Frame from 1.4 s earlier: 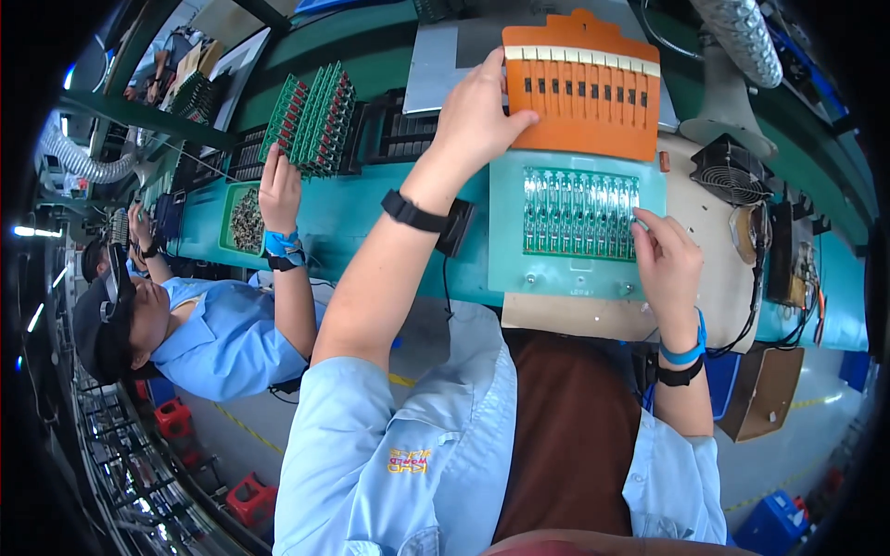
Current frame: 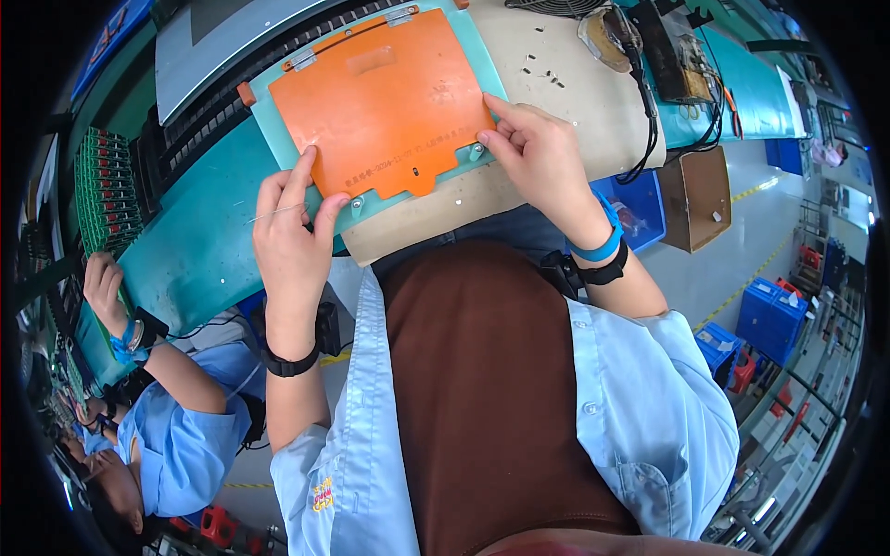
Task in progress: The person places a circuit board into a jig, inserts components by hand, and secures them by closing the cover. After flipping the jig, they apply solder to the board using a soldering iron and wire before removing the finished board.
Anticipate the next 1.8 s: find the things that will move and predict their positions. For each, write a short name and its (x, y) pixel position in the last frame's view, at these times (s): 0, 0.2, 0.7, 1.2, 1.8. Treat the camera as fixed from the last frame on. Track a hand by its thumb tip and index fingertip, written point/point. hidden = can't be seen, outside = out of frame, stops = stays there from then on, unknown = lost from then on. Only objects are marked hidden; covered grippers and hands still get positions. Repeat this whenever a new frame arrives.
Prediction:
thin solder wire: (280, 211) (280, 206) (263, 336) (249, 341) (244, 333)
right hand: (485, 133)/(484, 98) (486, 131)/(485, 96) (484, 139)/(463, 110) (401, 185)/(376, 143) (359, 171)/(339, 147)

